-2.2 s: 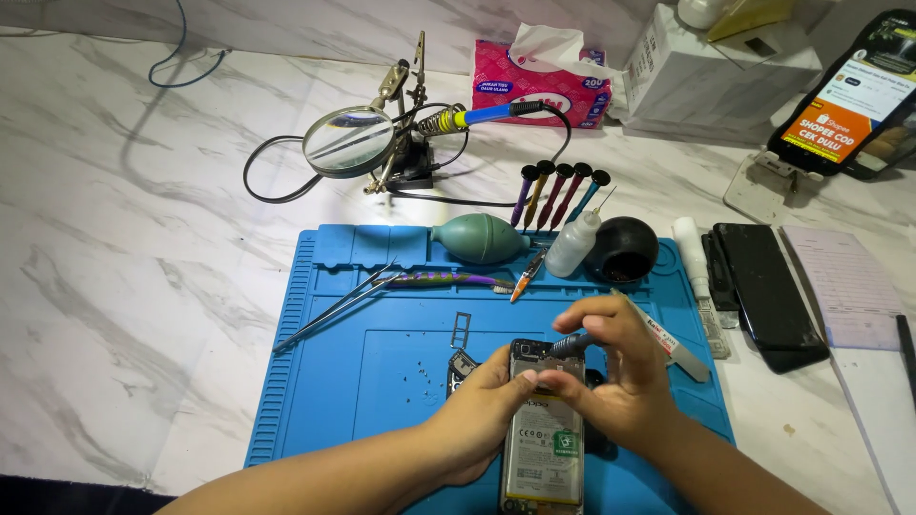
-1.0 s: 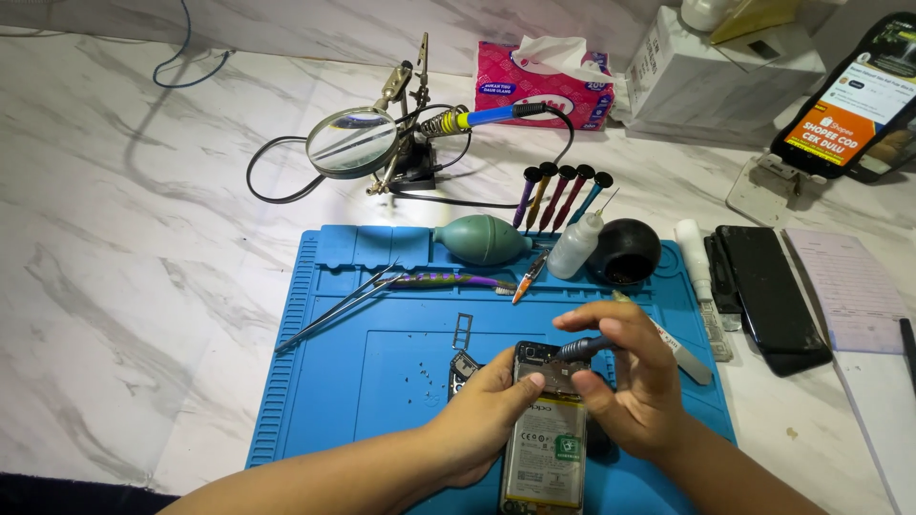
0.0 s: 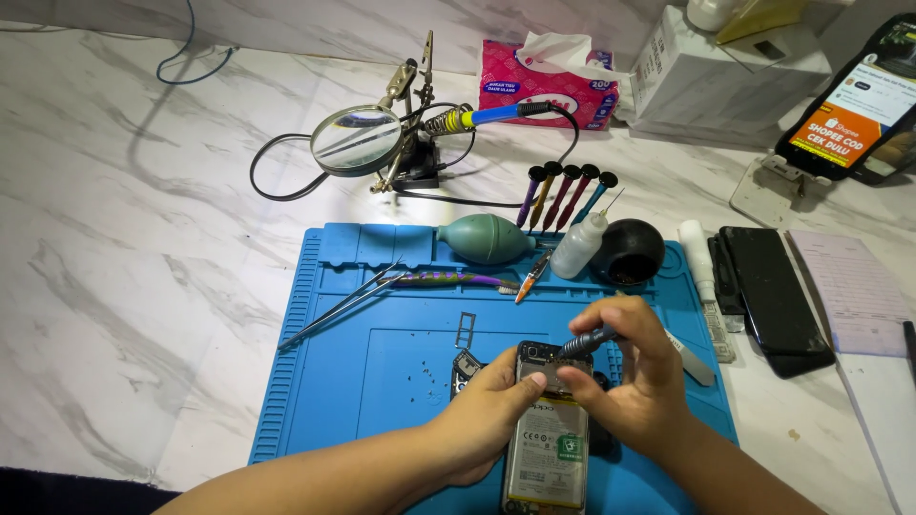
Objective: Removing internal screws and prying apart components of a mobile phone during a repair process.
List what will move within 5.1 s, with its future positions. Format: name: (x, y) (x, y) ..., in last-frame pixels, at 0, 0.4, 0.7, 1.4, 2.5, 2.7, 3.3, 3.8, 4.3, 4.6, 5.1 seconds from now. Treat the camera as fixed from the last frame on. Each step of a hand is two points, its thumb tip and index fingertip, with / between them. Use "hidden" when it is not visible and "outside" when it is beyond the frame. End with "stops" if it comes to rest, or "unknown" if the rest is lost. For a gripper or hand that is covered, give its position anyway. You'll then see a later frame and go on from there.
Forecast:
grey precision screwdriver: (585, 342) (601, 334) (639, 318) (859, 396) (639, 416) (638, 416) (654, 382) (619, 331) (619, 353) (626, 346) (625, 341)
left hand: (546, 374)/(556, 366) (547, 374)/(556, 365) (553, 379)/(562, 361) (555, 391)/(559, 360) (553, 397)/(567, 363) (550, 398)/(567, 359) (550, 397)/(566, 362) (545, 386)/(554, 364) (553, 394)/(562, 376) stops
right hand: (565, 370)/(605, 315) (580, 350)/(614, 301) (613, 337)/(679, 282) (831, 379)/(864, 424) (634, 421)/(621, 392) (638, 420)/(615, 391) (621, 376)/(757, 353) (605, 359)/(661, 303) (583, 376)/(655, 329) (597, 373)/(665, 319) (612, 362)/(661, 309)

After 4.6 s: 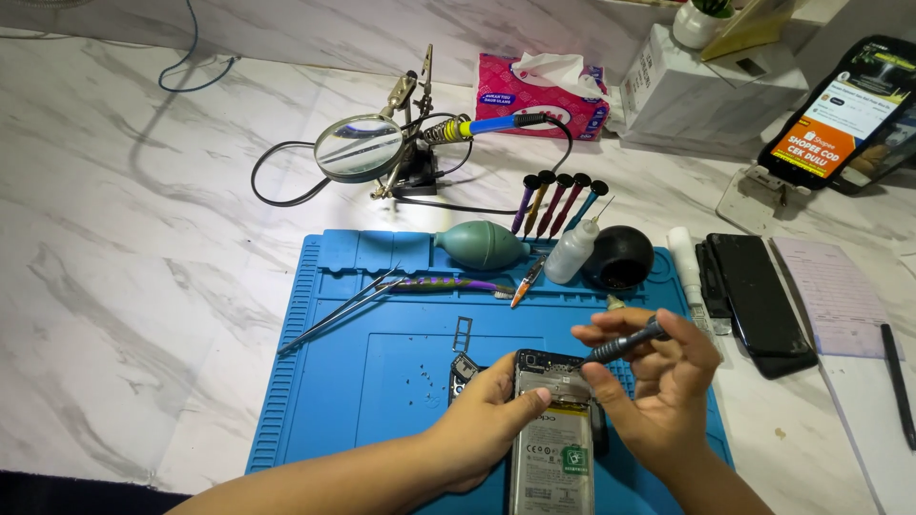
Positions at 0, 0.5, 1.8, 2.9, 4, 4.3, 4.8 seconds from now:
opened phone with exposed battery: (552, 442) (550, 440) (533, 395) (524, 362) (527, 361) (530, 362) (526, 353)
grey precision screwdriver: (620, 345) (619, 340) (651, 314) (572, 264) (591, 246) (584, 248) (576, 248)
grey motherboard cover plate: (552, 376) (551, 376) (558, 333) (530, 297) stops
left hand: (551, 391)/(559, 371) (549, 389)/(555, 370) (551, 346)/(571, 316) (523, 293)/(530, 291) (523, 302)/(528, 298) (524, 305)/(532, 297) (520, 297)/(525, 293)
right hand: (592, 371)/(656, 318) (606, 361)/(652, 309) (607, 317)/(712, 289) (544, 287)/(589, 228) (560, 271)/(607, 215) (571, 266)/(600, 212) (570, 260)/(598, 213)

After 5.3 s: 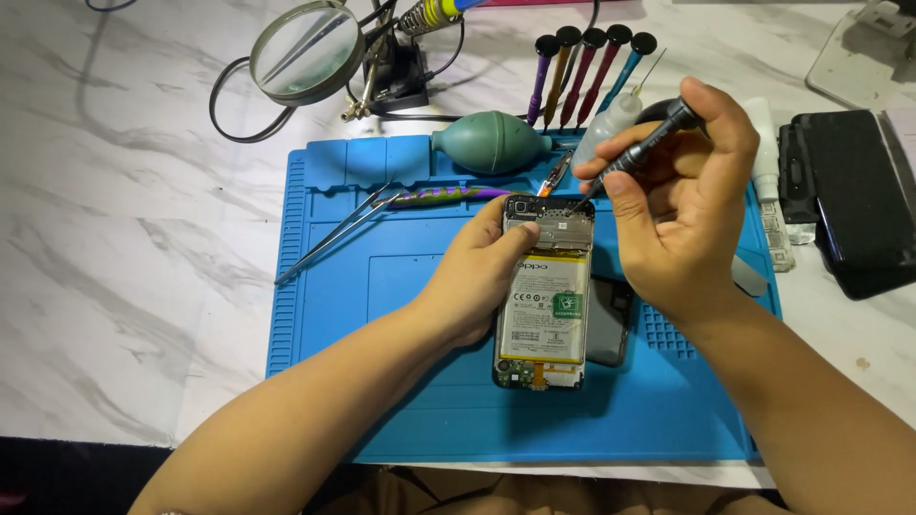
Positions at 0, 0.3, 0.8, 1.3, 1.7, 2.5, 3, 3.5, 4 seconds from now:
grey precision screwdriver: (635, 153) (640, 159) (643, 151) (622, 175) (608, 193) (607, 183) (611, 174) (612, 167) (636, 164)
left hand: (535, 227)/(545, 214) (535, 224)/(545, 211) (537, 223)/(543, 217) (542, 228)/(555, 213) (545, 231)/(557, 211) (550, 271)/(562, 217) stops
right hand: (609, 171)/(681, 95) (609, 176)/(688, 103) (606, 170)/(689, 93) (587, 195)/(676, 133) (574, 216)/(659, 165) (582, 225)/(650, 143) (616, 196)/(648, 122) (582, 194)/(646, 113) (604, 187)/(689, 110)

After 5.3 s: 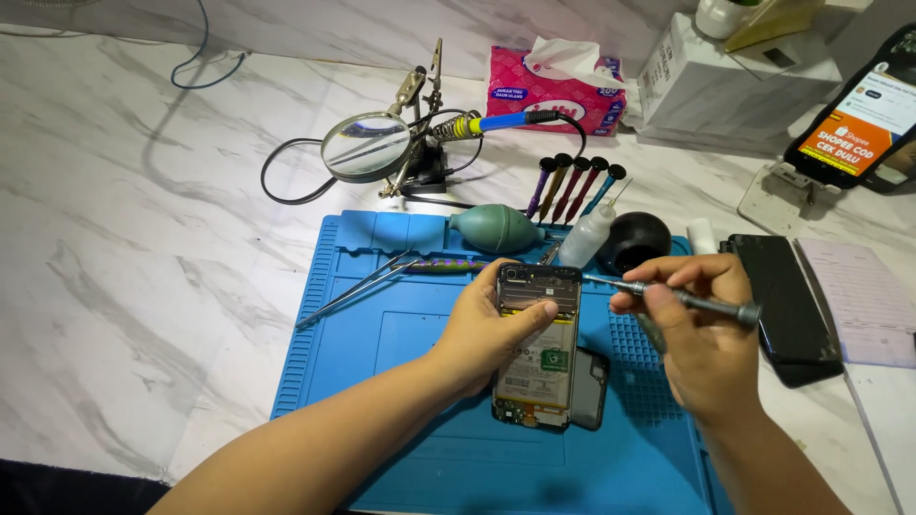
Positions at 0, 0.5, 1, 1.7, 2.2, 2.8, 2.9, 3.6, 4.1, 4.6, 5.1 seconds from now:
opened phone with exposed battery: (535, 348) (532, 341) (538, 347) (540, 364) (552, 380) (553, 381) (557, 380) (567, 375) (562, 392) (552, 395) (552, 394)
grey precision screwdriver: (673, 295) (648, 320) (639, 291) (625, 305) (623, 303) (623, 305) (631, 304) (632, 301) (640, 316) (634, 315) (630, 312)
grey motherboard cover plate: (540, 289) (532, 285) (536, 291) (548, 306) (507, 284) (414, 314) (417, 314) (405, 316) stops
left hand: (557, 306)/(540, 285) (552, 301)/(536, 280) (558, 320)/(538, 280) (563, 341)/(553, 277) (517, 320)/(521, 268) (397, 366)/(404, 300) (413, 364)/(412, 283) (493, 324)/(497, 324) (440, 313)/(455, 328) (535, 331)/(552, 313) (543, 334)/(547, 319)
right hand: (655, 289)/(673, 283) (601, 305)/(613, 304) (615, 280)/(612, 286) (598, 291)/(575, 287) (591, 314)/(574, 304) (598, 317)/(578, 306) (602, 317)/(585, 306) (605, 311)/(590, 297) (613, 329)/(591, 316) (607, 330)/(582, 319) (602, 325)/(585, 320)

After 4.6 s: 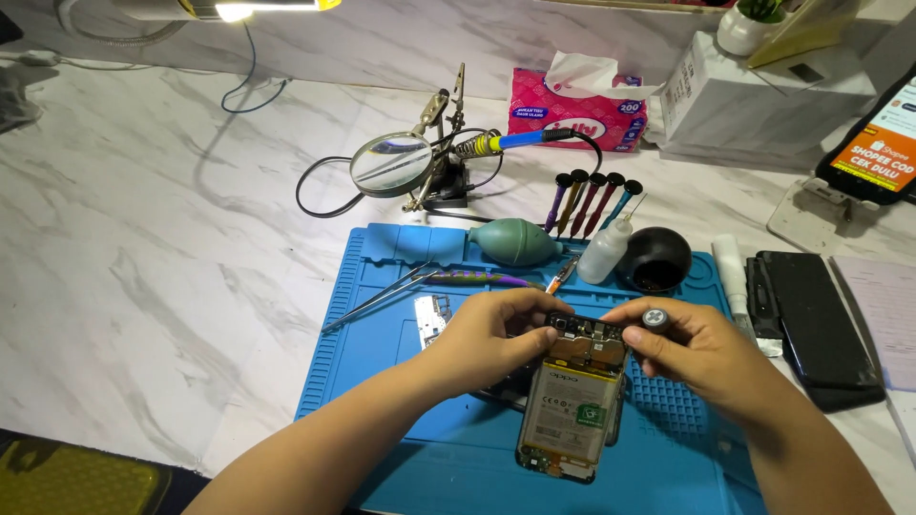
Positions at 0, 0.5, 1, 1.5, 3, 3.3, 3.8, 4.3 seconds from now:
opened phone with exposed battery: (571, 398) (571, 396) (569, 399) (568, 401) (567, 396) (563, 395) (565, 365) (568, 358)
grey precision screwdriver: (654, 322) (650, 319) (633, 334) (659, 314) (630, 321) (705, 300) (634, 301) (630, 298)
left hand: (554, 333)/(572, 317) (562, 336)/(566, 323) (571, 342)/(552, 331) (547, 307)/(561, 323) (556, 330)/(556, 311) (547, 325)/(548, 331) (533, 295)/(544, 302) (530, 296)/(549, 289)
right hand: (627, 336)/(602, 326) (622, 331)/(606, 326) (592, 350)/(588, 341) (631, 322)/(610, 325) (602, 327)/(589, 331) (756, 283)/(704, 288) (621, 305)/(665, 275) (629, 293)/(667, 270)

